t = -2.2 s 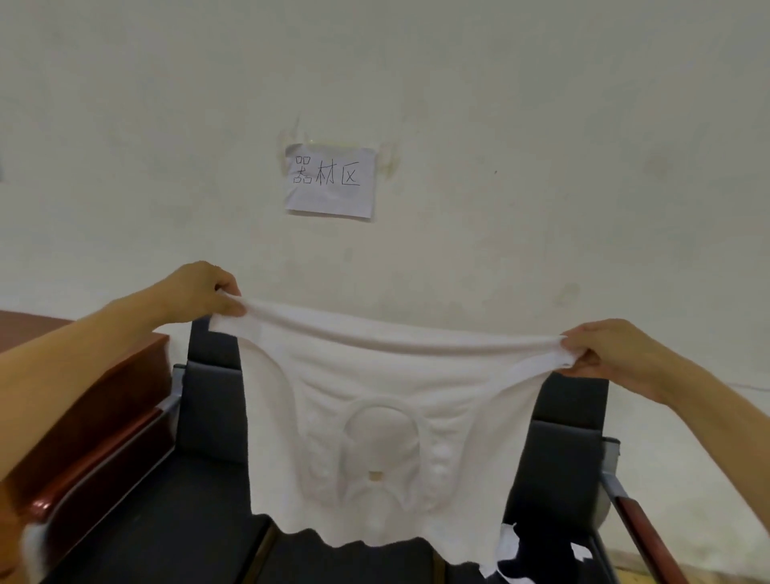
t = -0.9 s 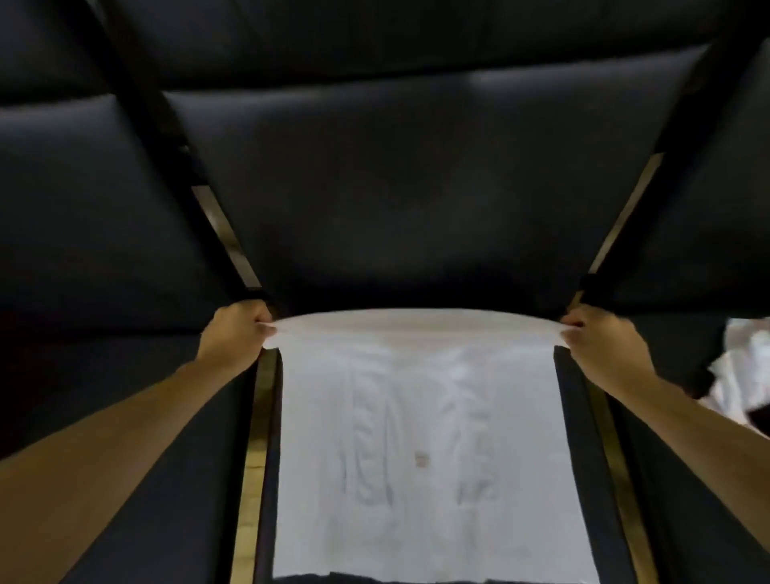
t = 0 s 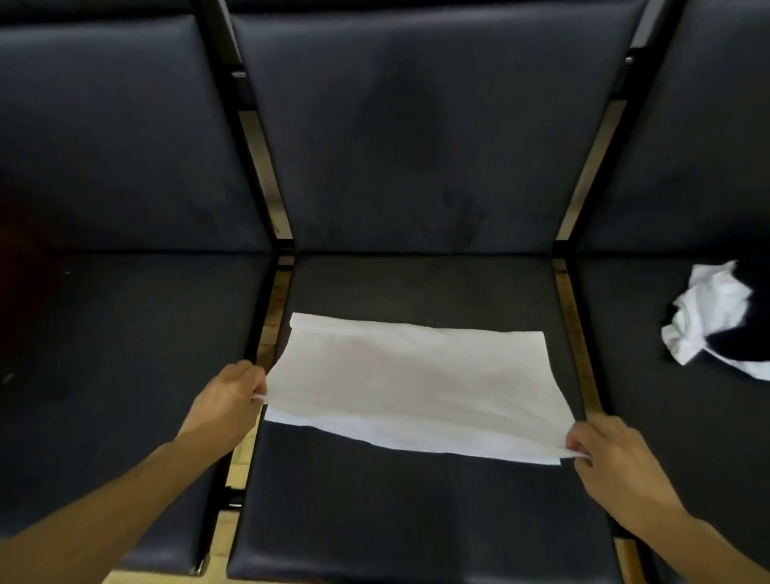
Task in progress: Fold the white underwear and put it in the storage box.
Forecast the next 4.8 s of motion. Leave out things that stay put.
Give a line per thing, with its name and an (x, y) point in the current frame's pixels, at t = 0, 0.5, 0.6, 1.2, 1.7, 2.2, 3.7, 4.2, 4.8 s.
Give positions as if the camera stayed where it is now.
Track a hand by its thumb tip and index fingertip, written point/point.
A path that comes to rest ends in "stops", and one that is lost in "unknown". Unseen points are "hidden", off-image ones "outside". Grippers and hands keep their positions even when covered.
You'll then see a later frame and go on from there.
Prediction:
white underwear: (419, 388) (412, 391) (405, 386) (414, 377) (418, 353) (624, 232) hidden hidden outside
left hand: (253, 394)/(260, 397) (401, 415)/(378, 402) (416, 433)/(383, 406) (381, 368)/(337, 364) (392, 367)/(381, 354) (411, 272)/(418, 234) unknown
right hand: (592, 490)/(576, 466) (498, 417)/(483, 386) (443, 361)/(432, 332) (446, 383)/(470, 385) (461, 378)/(469, 391) (650, 267)/(634, 250) unknown

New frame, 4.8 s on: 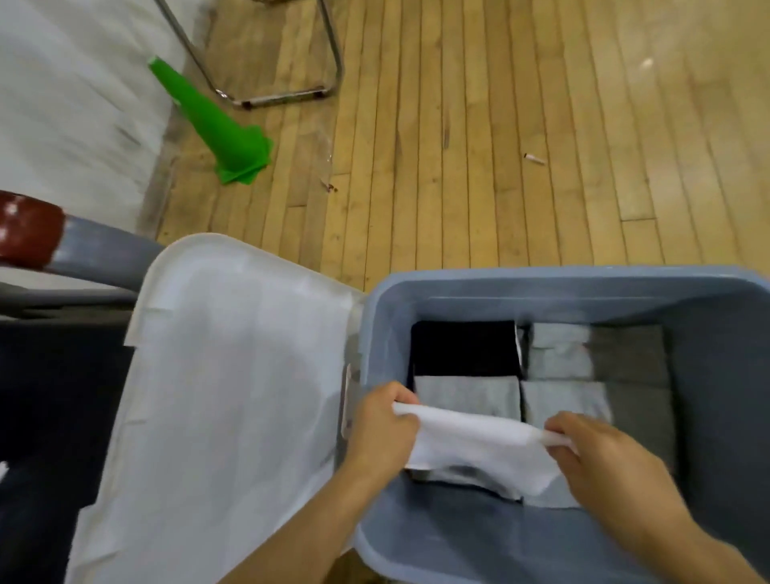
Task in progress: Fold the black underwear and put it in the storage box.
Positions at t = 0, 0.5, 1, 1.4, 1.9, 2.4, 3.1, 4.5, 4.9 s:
white underwear: (479, 448) (469, 389) (175, 474) hidden hidden hidden hidden hidden hidden
left hand: (404, 416)/(420, 410) (461, 385)/(466, 351) (117, 319)/(100, 256) outside outside unknown
right hand: (546, 433)/(538, 432) (492, 405)/(487, 360) (27, 295)/(126, 259) outside outside unknown

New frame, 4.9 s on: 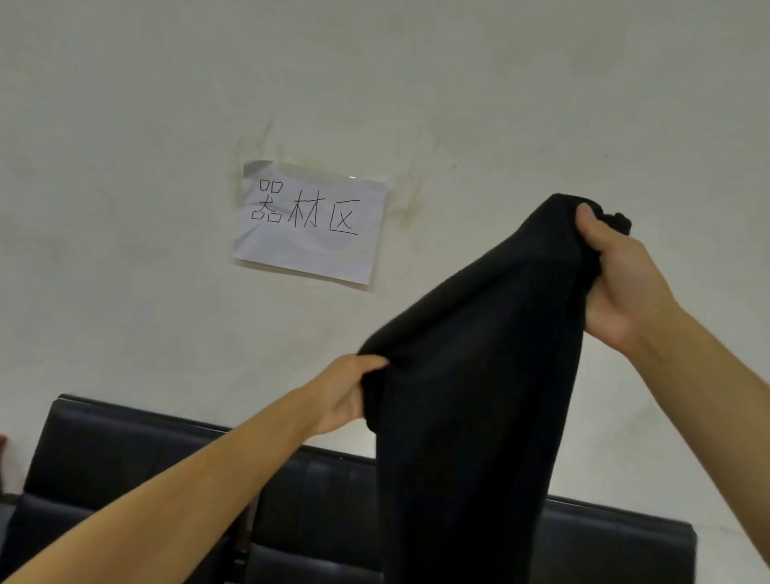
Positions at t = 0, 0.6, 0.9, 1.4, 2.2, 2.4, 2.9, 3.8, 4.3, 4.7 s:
black underwear: (481, 391) (431, 422) (395, 457) (409, 446) (387, 443) (381, 456) (355, 454) (360, 518) (339, 525) (338, 518)
left hand: (394, 368)/(408, 367) (335, 292)/(342, 297) (403, 298)/(412, 301) (363, 300)/(373, 299) (279, 271)/(276, 273) (269, 270)/(274, 271) (261, 279)/(267, 282) (228, 335)/(241, 333) (186, 362)/(202, 332) (205, 368)/(196, 366)
right hand: (573, 203)/(537, 210) (561, 296)/(555, 290) (464, 329)/(450, 312) (481, 312)/(477, 319) (556, 342)/(554, 345) (562, 361)/(561, 368) (554, 400)/(539, 402) (559, 417)/(546, 398) (556, 496)/(542, 462) (538, 481)/(546, 484)

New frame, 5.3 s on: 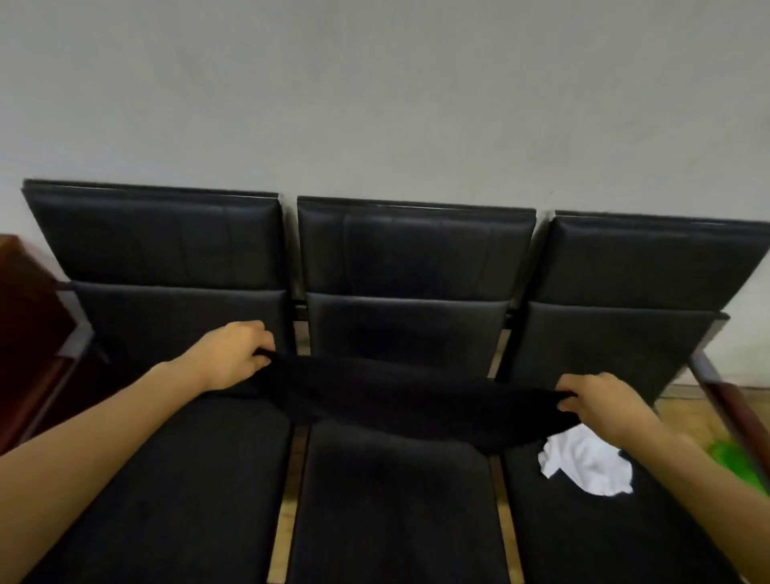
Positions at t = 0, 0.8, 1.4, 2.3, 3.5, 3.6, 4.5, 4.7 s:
black underwear: (409, 400) (423, 388) (408, 510) (414, 485) (406, 474) (406, 473) (387, 475) (386, 476)
left hand: (269, 358)/(276, 355) (313, 380)/(321, 371) outside (336, 447)/(338, 446) (323, 421)/(314, 419) (335, 426)/(327, 421) (368, 461)/(349, 461) (369, 463)/(366, 457)
right hand: (562, 401)/(552, 392) (561, 410)/(553, 405) outside (488, 454)/(483, 454) (474, 431)/(483, 428) (461, 442)/(460, 424) (408, 465)/(423, 461) (406, 462)/(412, 466)

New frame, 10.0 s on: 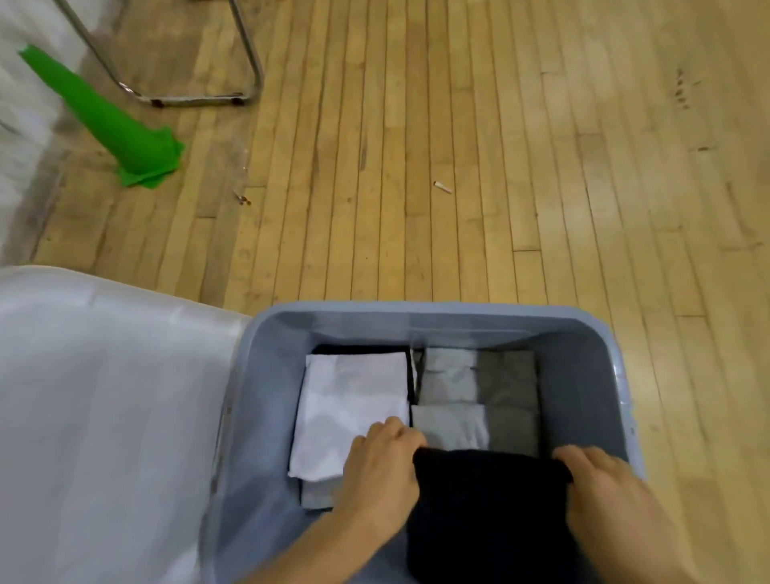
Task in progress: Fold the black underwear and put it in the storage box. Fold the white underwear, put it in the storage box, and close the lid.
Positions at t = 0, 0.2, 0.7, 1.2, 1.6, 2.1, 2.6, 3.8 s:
black underwear: (487, 520) (492, 434) (484, 420) hidden hidden hidden hidden hidden
left hand: (399, 446)/(427, 437) (427, 383)/(444, 367) (466, 406)/(469, 365) (21, 395)/outside outside outside unknown
right hand: (588, 538)/(558, 487) (549, 395)/(539, 372) (486, 400)/(495, 363) outside outside outside unknown

